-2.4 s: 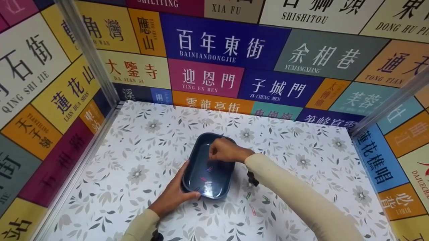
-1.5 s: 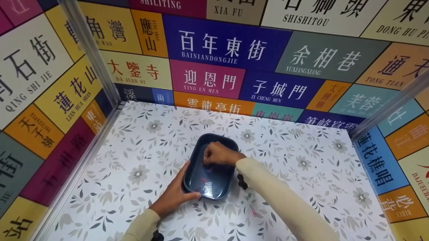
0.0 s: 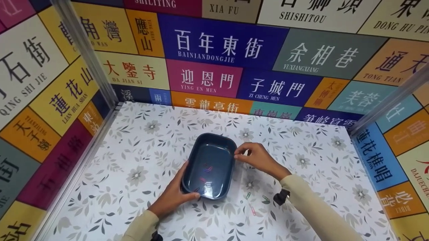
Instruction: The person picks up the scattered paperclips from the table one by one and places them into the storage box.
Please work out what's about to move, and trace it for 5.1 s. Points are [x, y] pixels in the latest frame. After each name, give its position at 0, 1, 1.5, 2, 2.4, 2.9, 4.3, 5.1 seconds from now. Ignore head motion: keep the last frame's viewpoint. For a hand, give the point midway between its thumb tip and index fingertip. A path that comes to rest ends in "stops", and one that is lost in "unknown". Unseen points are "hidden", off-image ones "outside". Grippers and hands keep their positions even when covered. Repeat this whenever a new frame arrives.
right hand: [239, 153] [267, 176] [276, 182] [278, 187] [274, 191] [270, 197] stops

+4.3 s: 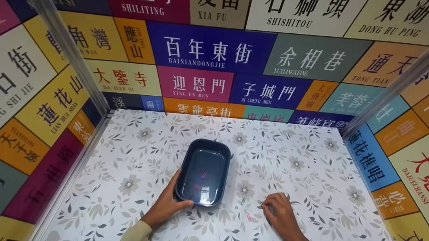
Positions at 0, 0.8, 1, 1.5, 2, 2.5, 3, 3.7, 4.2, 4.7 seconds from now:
dark green paperclip: [260, 202] [259, 201] [258, 200] [260, 191] [260, 175] [246, 173] [230, 175] [219, 176] [212, 174] [209, 174]
right hand: [265, 201] [265, 201] [265, 200] [265, 190] [267, 174] [253, 171] [239, 172] [227, 173] [221, 171] [218, 170]

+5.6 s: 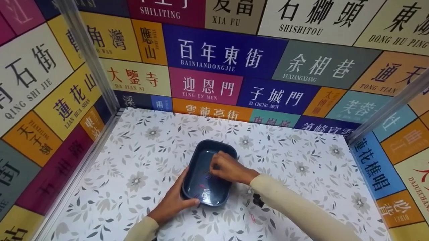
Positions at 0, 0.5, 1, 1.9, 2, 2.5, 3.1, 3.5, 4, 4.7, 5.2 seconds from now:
right hand: [215, 169] [209, 170] [206, 167] [206, 165] [205, 165] [206, 165] [215, 166] [222, 172] [227, 182] [236, 188] [246, 189]

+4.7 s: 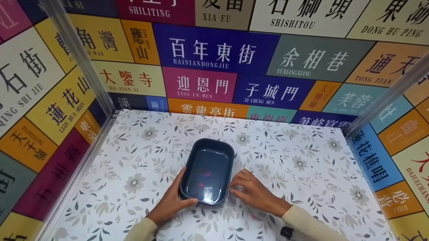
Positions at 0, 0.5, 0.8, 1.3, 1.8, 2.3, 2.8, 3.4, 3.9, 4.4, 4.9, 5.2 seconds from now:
green paperclip: [246, 199] [246, 199] [246, 199] [246, 199] [246, 199] [247, 199] [245, 200] [248, 197] [247, 192] [241, 188] [237, 184] [235, 182]
right hand: [234, 186] [244, 186] [248, 188] [251, 193] [251, 194] [252, 194] [252, 195] [254, 194] [252, 189] [248, 185] [245, 181] [242, 178]

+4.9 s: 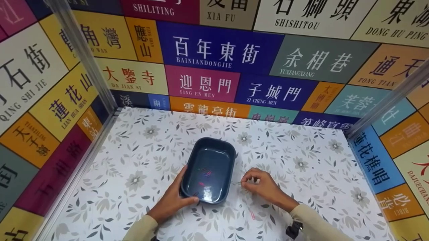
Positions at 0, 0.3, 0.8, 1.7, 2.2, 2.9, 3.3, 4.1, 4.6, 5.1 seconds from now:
green paperclip: [238, 183] [236, 182] [232, 179] [221, 172] [217, 172] [212, 171] [210, 170] [208, 168] stops
right hand: [246, 181] [243, 178] [238, 172] [228, 167] [223, 166] [218, 165] [216, 165] [214, 161] stops

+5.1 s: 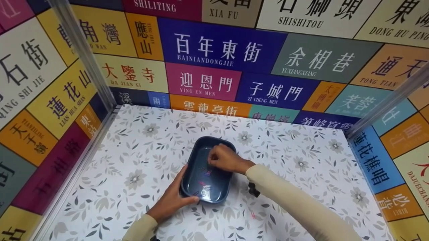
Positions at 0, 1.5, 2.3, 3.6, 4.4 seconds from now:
right hand: [213, 159] [244, 173] [256, 183] [261, 199] [261, 203]

